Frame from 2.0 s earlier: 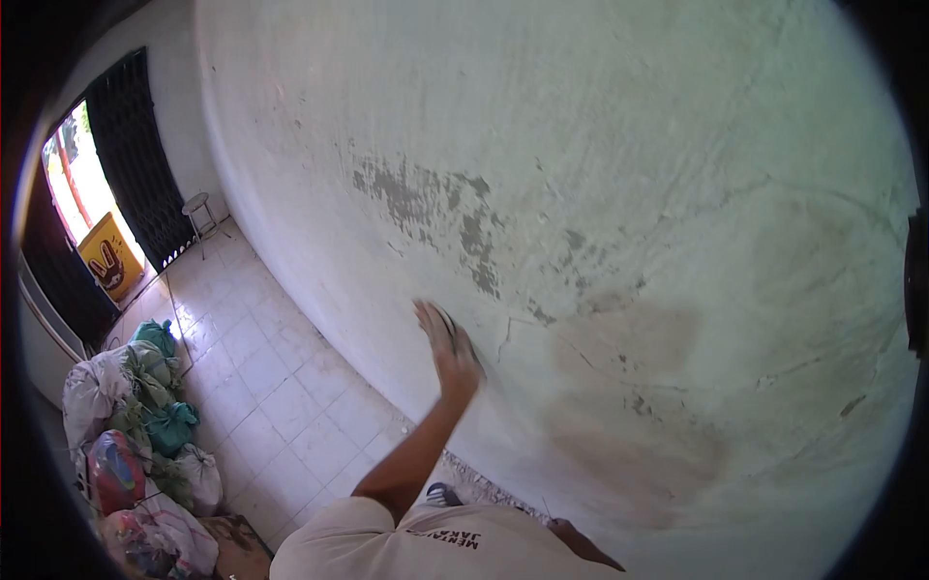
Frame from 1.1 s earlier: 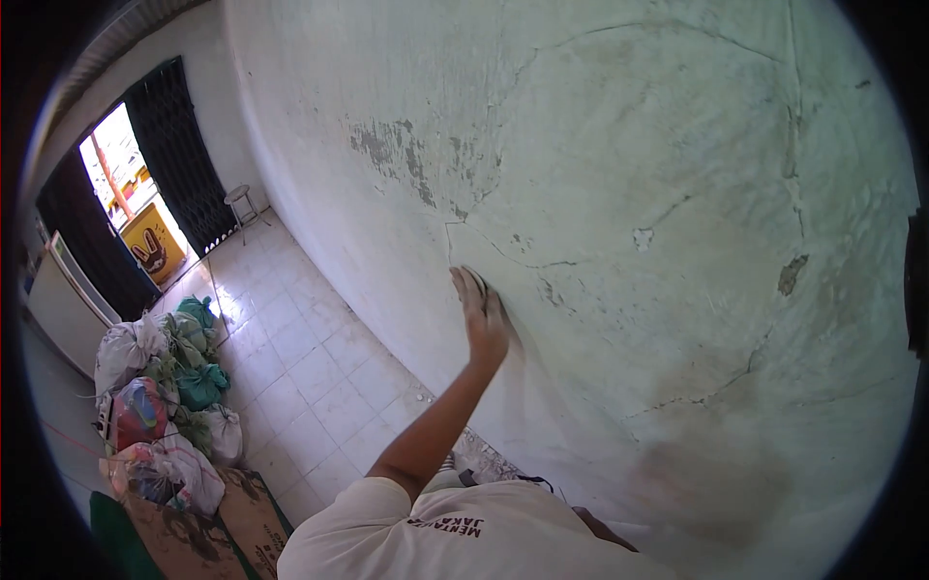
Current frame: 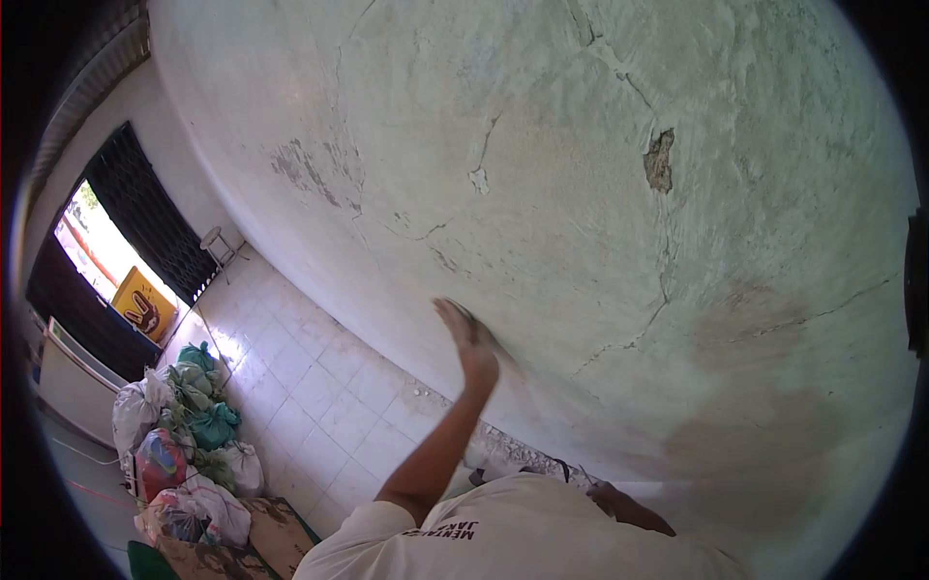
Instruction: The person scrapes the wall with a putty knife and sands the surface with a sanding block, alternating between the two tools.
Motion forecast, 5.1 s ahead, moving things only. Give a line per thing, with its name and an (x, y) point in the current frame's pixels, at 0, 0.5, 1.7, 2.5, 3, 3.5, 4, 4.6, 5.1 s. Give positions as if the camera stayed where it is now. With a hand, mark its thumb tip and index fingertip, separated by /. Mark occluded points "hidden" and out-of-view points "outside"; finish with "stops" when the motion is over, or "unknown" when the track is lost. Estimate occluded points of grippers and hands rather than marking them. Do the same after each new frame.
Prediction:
brown sanding block: (466, 320) (493, 321) (482, 330) (385, 267) (346, 249) (313, 227) (304, 220) (321, 231) (350, 252)
left hand: (480, 322)/(446, 301) (504, 329)/(473, 295) (494, 333)/(468, 306) (400, 271)/(370, 250) (356, 249)/(336, 239) (319, 222)/(305, 219) (308, 214)/(296, 211) (326, 225)/(311, 223) (358, 257)/(336, 238)
right hand: (584, 492)/(586, 494) (585, 492)/(588, 492) (584, 500)/(587, 502) (536, 482)/(539, 485) (509, 474)/(514, 477) (494, 468)/(501, 470) (488, 473)/(494, 477) (488, 477)/(493, 480) (486, 469)/(491, 471)

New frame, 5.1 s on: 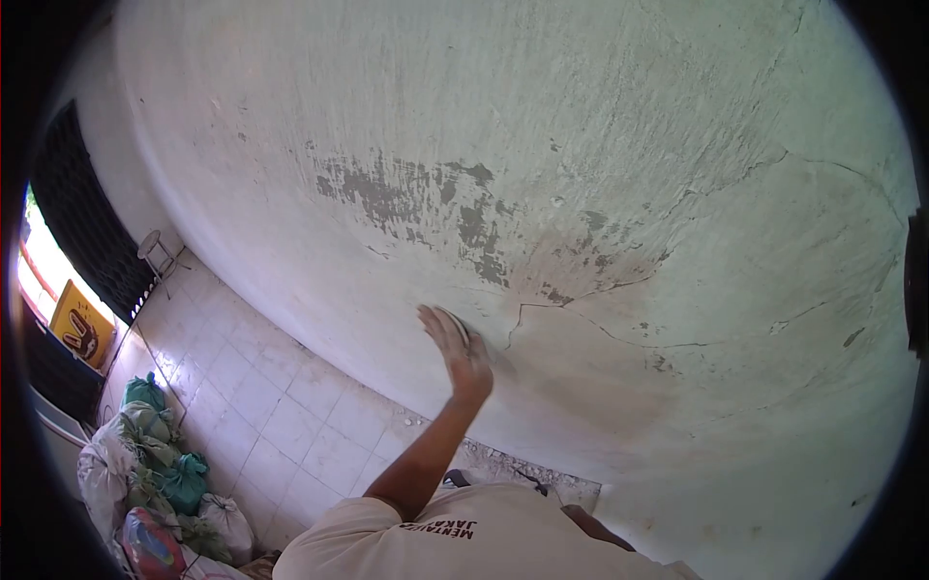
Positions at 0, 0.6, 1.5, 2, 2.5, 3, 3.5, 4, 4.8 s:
brown sanding block: (457, 328) (406, 305) (424, 316) (441, 342) (442, 348) (445, 346) (447, 346) (447, 348) (606, 397)
metal putty knife: hidden hidden (562, 486) (587, 448) (607, 436) (598, 445) (613, 427) (624, 425) (674, 458)
left hand: (467, 334)/(433, 308) (414, 300)/(385, 279) (431, 316)/(409, 289) (442, 334)/(429, 308) (441, 339)/(422, 313) (448, 338)/(427, 313) (448, 338)/(427, 313) (449, 341)/(429, 319) (623, 395)/(582, 381)
right hand: (555, 508)/(557, 507) (552, 516)/(555, 518) (558, 489)/(555, 488) (582, 445)/(577, 450) (603, 431)/(595, 437) (596, 436)/(589, 444) (608, 423)/(601, 429) (620, 422)/(613, 430) (671, 464)/(672, 469)

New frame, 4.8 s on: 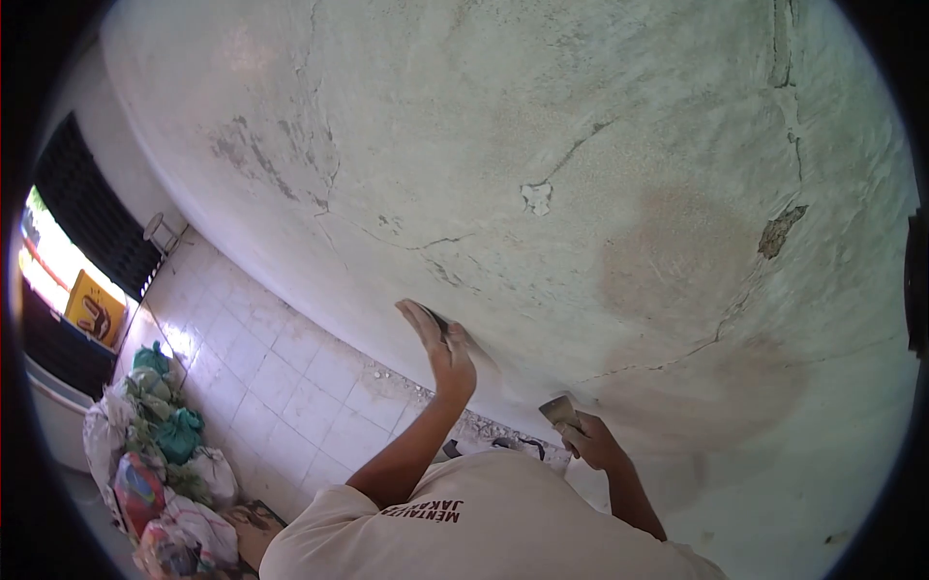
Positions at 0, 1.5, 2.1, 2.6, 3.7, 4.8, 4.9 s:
brown sanding block: (436, 322) (452, 330) (453, 322) (467, 330) (410, 301) (329, 256) (314, 249)
metal putty knife: (566, 422) (573, 432) (574, 432) (573, 433) (571, 433) (545, 414) (537, 408)
left hand: (454, 322)/(410, 302) (462, 325)/(422, 310) (466, 322)/(426, 301) (480, 326)/(436, 306) (426, 300)/(387, 290) (341, 252)/(308, 239) (322, 246)/(296, 236)
right hand: (559, 428)/(563, 435) (573, 441)/(579, 442) (573, 440)/(579, 441) (573, 441)/(580, 442) (573, 441)/(578, 444) (542, 423)/(544, 428) (533, 419)/(528, 420)

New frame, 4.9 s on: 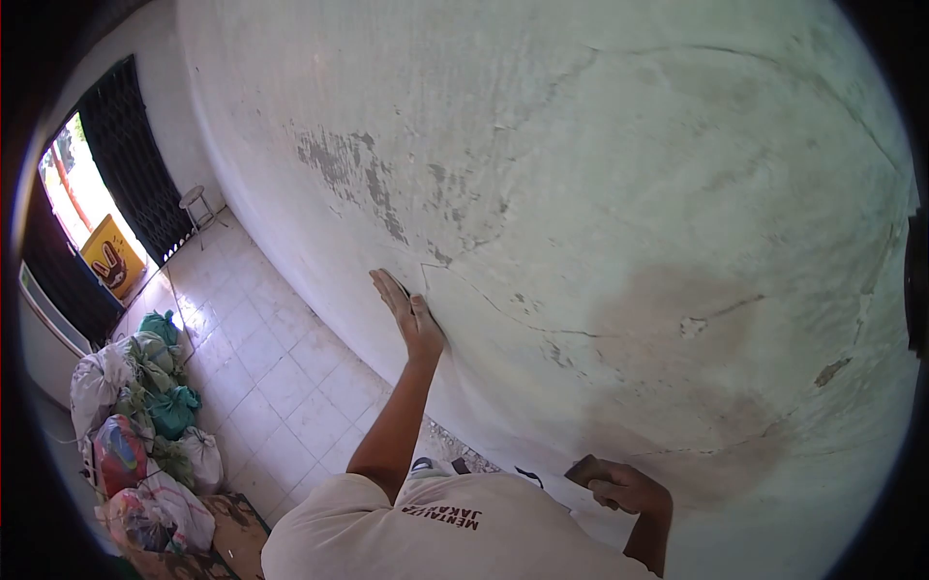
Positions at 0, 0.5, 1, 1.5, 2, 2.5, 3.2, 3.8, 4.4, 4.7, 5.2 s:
brown sanding block: (402, 291) (344, 256) (338, 244) (369, 264) (323, 219) (321, 215) (360, 262) (335, 237) (303, 207) (326, 238) (412, 426)
metal putty knife: (594, 476) (619, 454) (622, 449) (628, 454) (631, 451) (625, 451) (619, 449) (623, 450) (617, 447) (606, 446) (527, 483)
left hand: (415, 292)/(382, 272) (348, 251)/(332, 243) (334, 231)/(320, 231) (385, 263)/(354, 244) (327, 214)/(314, 206) (324, 209)/(309, 203) (366, 264)/(349, 242) (340, 234)/(323, 218) (301, 198)/(294, 192) (327, 229)/(314, 216) (418, 414)/(428, 405)
right hand: (590, 485)/(582, 485) (623, 464)/(595, 459) (628, 461)/(596, 438) (634, 458)/(598, 432) (642, 455)/(604, 427) (627, 463)/(603, 423) (628, 454)/(593, 419) (631, 453)/(598, 417) (636, 450)/(601, 411) (635, 450)/(594, 408) (523, 473)/(519, 476)

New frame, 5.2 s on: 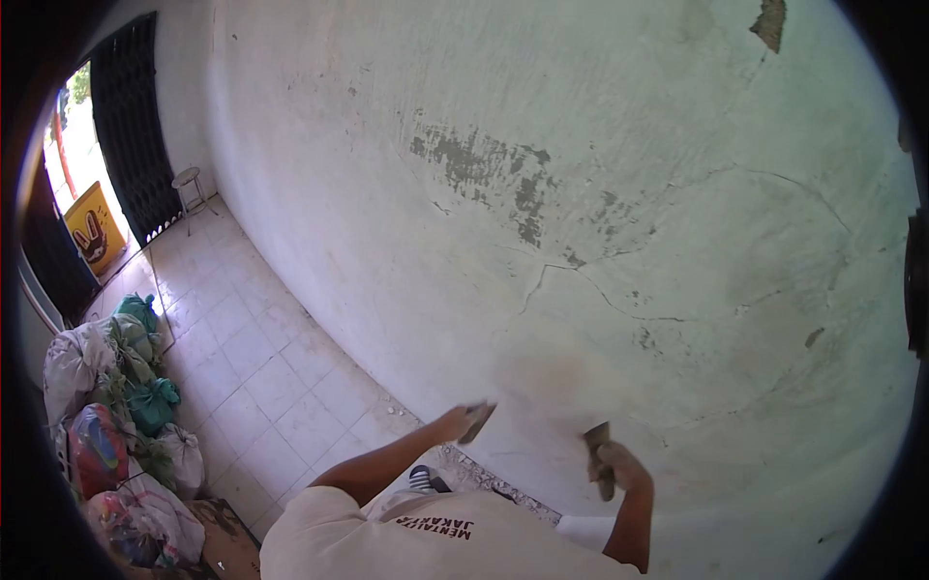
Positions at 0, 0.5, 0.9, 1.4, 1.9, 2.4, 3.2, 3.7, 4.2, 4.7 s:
brown sanding block: (476, 422) (442, 489) (420, 504) (309, 455) (242, 386) (267, 334) (299, 173) (305, 144) (287, 127) (277, 170)
metal putty knife: (601, 457) (560, 535) (517, 551) (426, 468) (335, 375) (421, 335) (462, 263) (458, 260) (449, 257) (300, 161)
left hand: (487, 409)/(488, 402) (433, 466)/(444, 468) (413, 478)/(429, 482) (300, 434)/(313, 430) (240, 369)/(248, 362) (270, 320)/(280, 320) (306, 169)/(307, 162) (312, 141)/(308, 130) (291, 126)/(289, 116) (273, 173)/(285, 169)
right hand: (601, 447)/(590, 454) (559, 528)/(552, 523) (517, 541)/(509, 539) (423, 453)/(417, 456) (333, 360)/(330, 362) (427, 319)/(425, 319) (471, 248)/(461, 267) (468, 246)/(458, 264) (466, 239)/(456, 257) (299, 153)/(300, 168)

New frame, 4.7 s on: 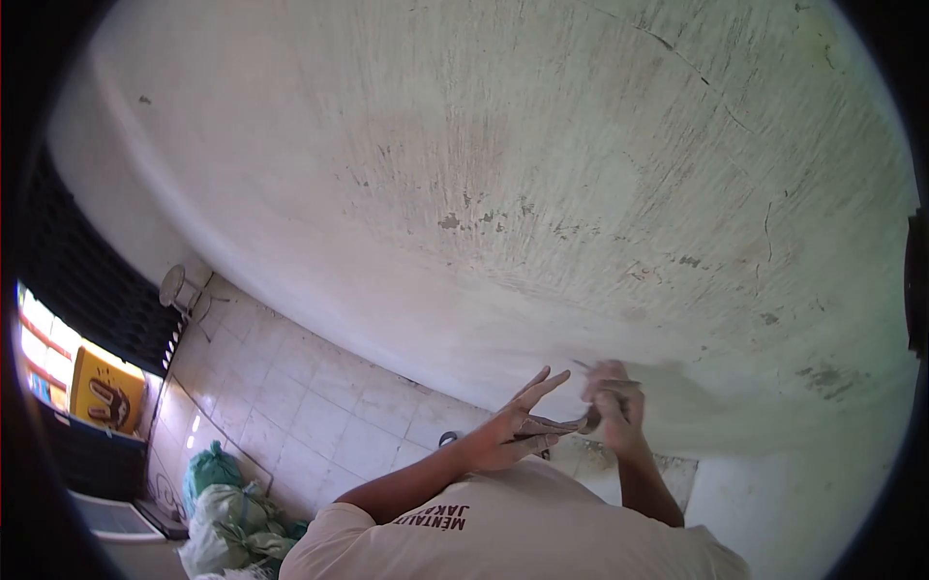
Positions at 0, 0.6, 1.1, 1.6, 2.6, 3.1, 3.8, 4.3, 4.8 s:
brown sanding block: (546, 426) (483, 409) (469, 417) (500, 390) (507, 357) (593, 395) (634, 475) (631, 524) (565, 428)
metal putty knife: (598, 399) (469, 388) (418, 376) (413, 373) (415, 377) (441, 376) (483, 446) (428, 419) (312, 325)
left hand: (554, 441)/(574, 423) (487, 418)/(500, 407) (442, 406)/(444, 400) (437, 398)/(438, 368) (434, 402)/(438, 375) (447, 391)/(445, 345) (492, 446)/(488, 452) (450, 420)/(438, 418) (335, 326)/(325, 322)
right hand: (598, 391)/(591, 403) (501, 422)/(506, 393) (476, 424)/(482, 411) (487, 398)/(490, 367) (506, 367)/(509, 322) (582, 394)/(604, 366) (619, 471)/(650, 450) (617, 522)/(652, 505) (559, 420)/(577, 398)

